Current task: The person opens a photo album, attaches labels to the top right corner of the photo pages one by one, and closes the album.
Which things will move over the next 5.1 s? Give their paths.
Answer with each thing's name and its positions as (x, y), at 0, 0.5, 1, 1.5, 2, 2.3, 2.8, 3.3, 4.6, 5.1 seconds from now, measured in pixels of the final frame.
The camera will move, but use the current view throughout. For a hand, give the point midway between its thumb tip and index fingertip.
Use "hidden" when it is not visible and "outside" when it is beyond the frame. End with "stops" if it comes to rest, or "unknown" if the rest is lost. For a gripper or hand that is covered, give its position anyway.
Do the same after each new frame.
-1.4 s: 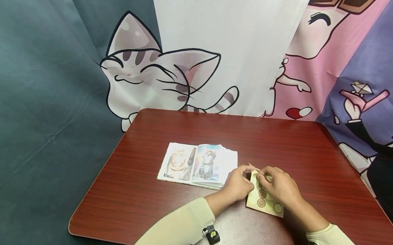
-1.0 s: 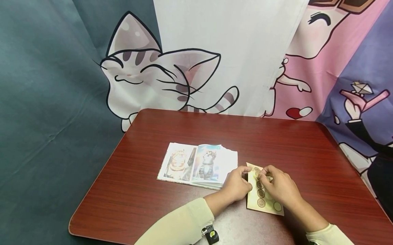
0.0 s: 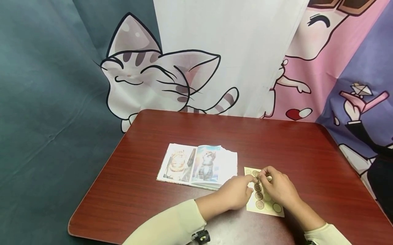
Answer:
yellow sticker sheet: (263, 193) (254, 188) stops
round gold sticker: (255, 173) (253, 167) (247, 163) (238, 158) (228, 154) (224, 153) (217, 151) (209, 150) (198, 147) (195, 147)
left hand: (254, 186) (240, 190) (216, 184) (213, 190) (213, 192) unknown
right hand: (261, 175) (256, 169) (251, 165) (240, 159) (231, 155) (226, 154) (219, 152) (212, 151) (199, 146) (197, 146)

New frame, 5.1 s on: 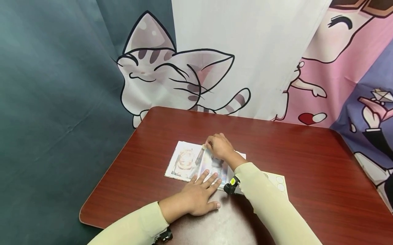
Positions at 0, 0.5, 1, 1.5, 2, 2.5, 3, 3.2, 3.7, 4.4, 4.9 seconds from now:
right hand: (206, 145) (204, 147) (204, 149) (203, 147) (201, 152) (202, 155) (206, 158) (210, 160) (225, 165) (244, 172) (253, 175)

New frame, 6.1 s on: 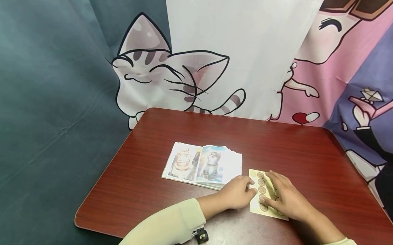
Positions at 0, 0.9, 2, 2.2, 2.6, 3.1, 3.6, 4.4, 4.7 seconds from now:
round gold sticker: (253, 174) (253, 174) (253, 174) (253, 174) (259, 174) stops
left hand: (256, 188) (255, 179) (252, 177) (253, 178) (256, 180) (257, 180) (257, 180) (256, 179) (254, 179)
right hand: (264, 187) (264, 192) (262, 190) (263, 182) (262, 177) stops

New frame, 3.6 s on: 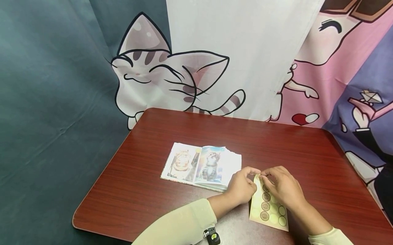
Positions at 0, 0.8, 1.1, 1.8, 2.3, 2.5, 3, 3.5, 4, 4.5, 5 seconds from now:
round gold sticker: (259, 176) (260, 175) (261, 175) (262, 175) (261, 168) (259, 166) (255, 163) (249, 160) (241, 155) (233, 152) (229, 150)
left hand: (257, 181) (255, 180) (254, 180) (253, 180) (258, 186) (256, 187) (240, 191) (226, 191) (226, 194) (227, 195) unknown
right hand: (263, 178) (264, 178) (265, 177) (266, 176) (264, 170) (262, 168) (258, 165) (253, 162) (244, 157) (236, 153) (232, 150)

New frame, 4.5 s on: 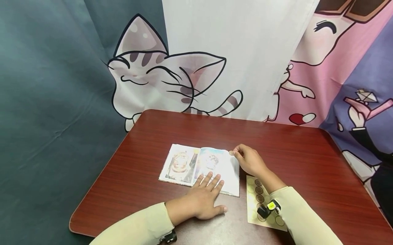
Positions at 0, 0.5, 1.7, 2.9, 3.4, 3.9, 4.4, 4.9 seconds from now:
round gold sticker: (232, 152) (227, 151) (221, 151) stops
right hand: (234, 154) (231, 151) (223, 151) (222, 154) (230, 158) (231, 167) (235, 179) (240, 188)

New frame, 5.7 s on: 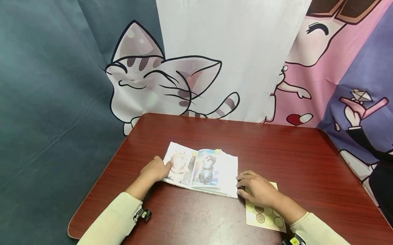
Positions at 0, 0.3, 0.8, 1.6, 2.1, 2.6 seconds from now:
photo album: (198, 169) (205, 168) (213, 172) (218, 172) (221, 172) (224, 173)
left hand: (164, 163) (180, 157) (207, 170) (217, 178) (220, 180) (225, 183)
right hand: (238, 191) (237, 191) (235, 190) (235, 191) (236, 183) (231, 187)

